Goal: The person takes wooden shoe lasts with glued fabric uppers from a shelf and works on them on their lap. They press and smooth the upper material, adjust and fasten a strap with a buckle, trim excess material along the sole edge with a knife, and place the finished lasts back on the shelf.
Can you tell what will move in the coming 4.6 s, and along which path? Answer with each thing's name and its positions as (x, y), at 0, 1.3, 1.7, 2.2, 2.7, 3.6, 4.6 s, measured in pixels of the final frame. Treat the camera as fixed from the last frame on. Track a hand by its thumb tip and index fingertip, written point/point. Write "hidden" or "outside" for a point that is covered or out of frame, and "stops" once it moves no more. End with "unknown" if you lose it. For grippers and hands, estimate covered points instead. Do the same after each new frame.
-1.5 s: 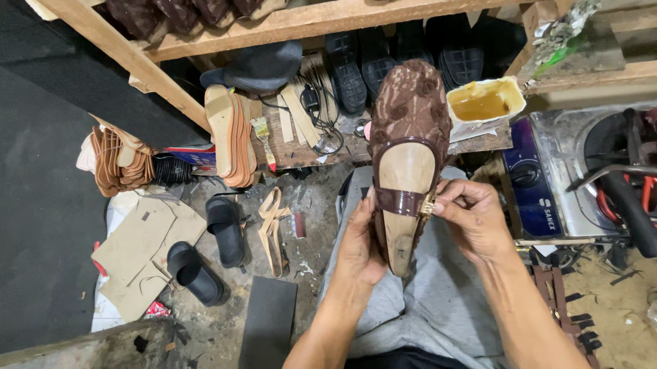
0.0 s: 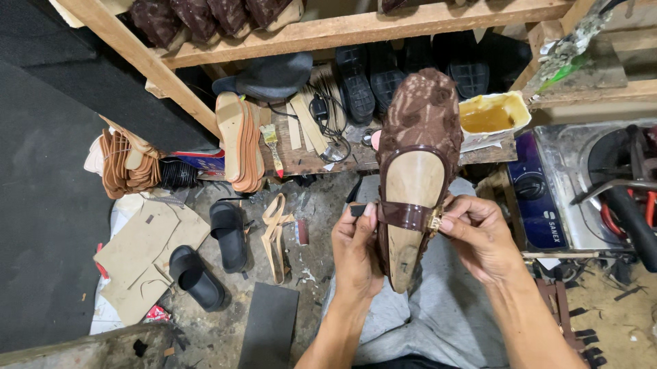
wooden shoe last with brown patterned upper: (415, 176) (380, 191) (377, 233) (380, 257) (383, 252) (434, 182) (426, 199)
brown strap with gold buckle: (407, 215) (371, 221) (364, 259) (377, 287) (384, 276) (422, 191) (410, 215)
left hand: (367, 210)/(377, 210) (354, 225)/(377, 212) (387, 236)/(424, 230) (392, 262)/(425, 261) (382, 254)/(409, 251) (406, 192)/(398, 183) (409, 226)/(400, 167)
right hand: (442, 225)/(448, 225) (423, 232)/(429, 228) (419, 261)/(424, 253) (428, 279)/(426, 266) (430, 260)/(429, 258) (448, 202)/(448, 183) (421, 219)/(420, 210)

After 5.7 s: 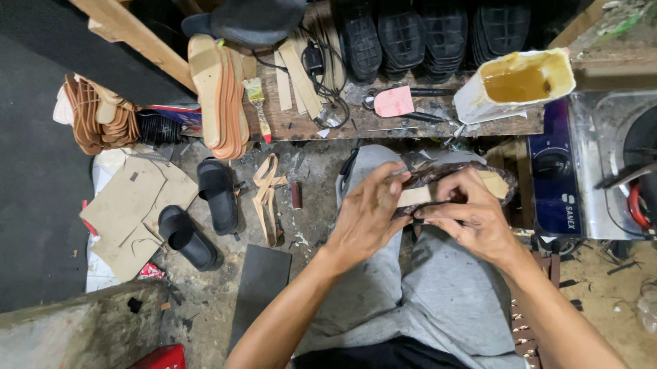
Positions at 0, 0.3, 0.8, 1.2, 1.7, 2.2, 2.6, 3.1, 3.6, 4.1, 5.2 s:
wooden shoe last with brown patterned upper: (436, 190) (437, 191) (425, 180) (421, 181) (420, 179) (423, 179) (427, 183) (436, 190) (435, 187) (436, 180) (436, 191)
brown strap with gold buckle: (419, 217) (418, 219) (410, 188) (409, 179) (410, 176) (407, 176) (408, 186) (410, 195) (409, 195) (406, 194) (414, 200)
left hand: (409, 218)/(400, 179) (410, 222)/(404, 179) (408, 203)/(394, 112) (395, 190)/(388, 106) (374, 168)/(381, 97) (411, 195)/(385, 106) (415, 197)/(394, 124) (413, 216)/(400, 151) (413, 216)/(392, 149) (405, 215)/(400, 140) (412, 221)/(415, 163)
right hand: (426, 226)/(422, 212) (428, 228)/(423, 214) (419, 196)/(419, 181) (413, 182)/(416, 166) (410, 175)/(412, 160) (409, 178)/(411, 163) (414, 194)/(415, 175) (413, 201)/(424, 173) (423, 203)/(417, 189) (425, 217)/(415, 191) (433, 190)/(439, 156)

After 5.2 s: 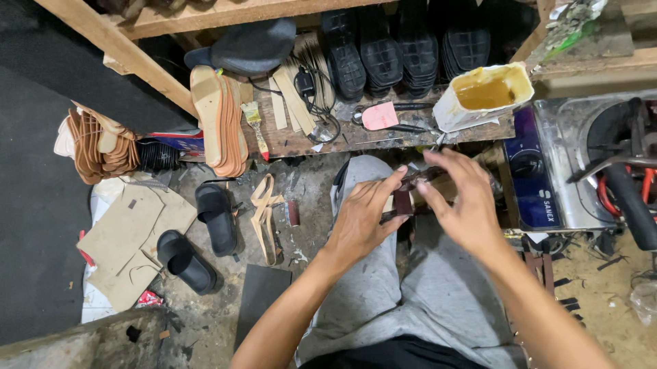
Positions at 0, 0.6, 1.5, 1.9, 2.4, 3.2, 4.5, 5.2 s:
wooden shoe last with brown patterned upper: (423, 192) (423, 192) (399, 186) (352, 155) (362, 166) (367, 169) (394, 167) (399, 163)
brown strap with gold buckle: (403, 201) (401, 206) (401, 213) (376, 188) (380, 193) (388, 197) (415, 194) (430, 198)
red-handled scissors: (624, 182) (624, 182) (624, 182) (624, 182) (646, 170) (639, 159) (583, 264) (484, 248)
cobbler's hammer with black handle: (623, 195) (623, 195) (642, 192) (491, 256) (488, 335) stops
left hand: (404, 222)/(402, 166) (403, 228)/(398, 170) (392, 209)/(385, 169) (363, 188)/(337, 145) (368, 194)/(351, 154) (373, 199)/(356, 158) (402, 198)/(377, 152) (419, 204)/(379, 149)
right hand: (420, 191)/(422, 160) (402, 198)/(400, 156) (621, 208)/(639, 189) (536, 286)/(524, 262) (625, 191)/(638, 178) (630, 169)/(645, 168) (543, 243)/(539, 239) (438, 258)/(479, 233)

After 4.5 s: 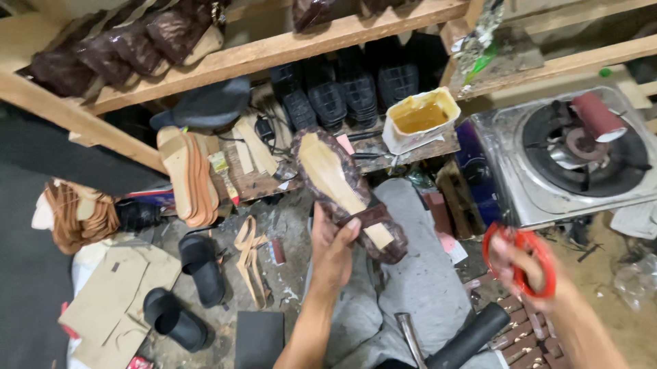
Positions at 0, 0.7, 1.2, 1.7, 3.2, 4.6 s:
wooden shoe last with brown patterned upper: (347, 195) (349, 191) (373, 194) (389, 221) (377, 197) (379, 201)
brown strap with gold buckle: (370, 216) (382, 218) (359, 233) (374, 220) (359, 202) (355, 206)
red-handled scissors: (518, 258) (419, 256) (542, 176) (565, 159) stops
cobbler's hammer with black handle: (460, 343) (460, 343) (460, 343) (460, 343) (425, 230) (393, 238)
left hand: (357, 222)/(331, 183) (372, 226)/(330, 181) (363, 234)/(350, 178) (369, 250)/(371, 205) (321, 181)/(334, 186) (323, 189)/(334, 192)
right hand: (496, 245)/(495, 241) (400, 274)/(434, 244) (521, 187)/(544, 191) (547, 177)/(584, 160) (399, 230)/(402, 220) (387, 242)/(391, 232)

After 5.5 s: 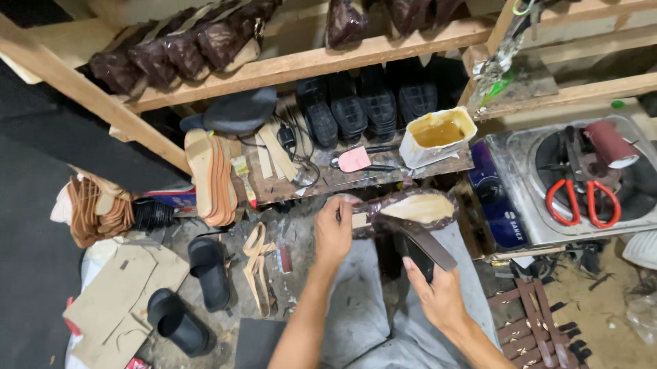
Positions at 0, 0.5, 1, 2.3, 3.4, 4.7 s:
wooden shoe last with brown patterned upper: (395, 213) (407, 226) (402, 222) (355, 231) (367, 237) (398, 224)
brown strap with gold buckle: (375, 216) (392, 233) (412, 253) (360, 249) (374, 258) (391, 263)
cobbler's hammer with black handle: (418, 256) (438, 358) (510, 357) stops
left hand: (349, 201)/(354, 201) (410, 247)/(405, 210) (379, 215)/(379, 191) (305, 213)/(379, 203) (359, 230)/(398, 238) (400, 221)/(386, 194)
right hand: (413, 269)/(414, 255) (492, 335)/(488, 325) (443, 269)/(407, 266) (393, 327)/(410, 251) (386, 326)/(417, 251) (431, 270)/(459, 229)

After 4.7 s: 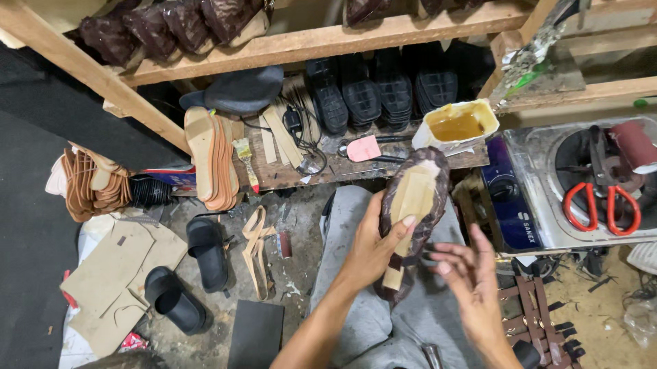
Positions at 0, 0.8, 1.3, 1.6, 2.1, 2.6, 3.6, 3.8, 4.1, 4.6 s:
wooden shoe last with brown patterned upper: (411, 220) (407, 231) (420, 218) (396, 227) (405, 252) (378, 221) (390, 240) (390, 240) (391, 243) (398, 252)
brown strap with gold buckle: (401, 260) (407, 262) (398, 254) (378, 226) (390, 245) (370, 232) (374, 251) (374, 251) (375, 252) (381, 262)
left hand: (414, 218)/(400, 188) (375, 216)/(385, 197) (410, 250)/(403, 189) (382, 234)/(378, 203) (383, 262)/(379, 233) (344, 243)/(369, 227) (348, 266)/(376, 244) (352, 263)/(374, 244) (349, 265)/(376, 247) (350, 268)/(383, 248)
right hand: (441, 269)/(472, 227) (409, 293)/(433, 233) (474, 224)/(507, 193) (498, 158)/(481, 127) (491, 135)/(471, 134) (458, 237)/(437, 200) (416, 317)/(395, 260) (413, 317)/(390, 273) (418, 297)/(393, 264) (446, 286)/(429, 251)

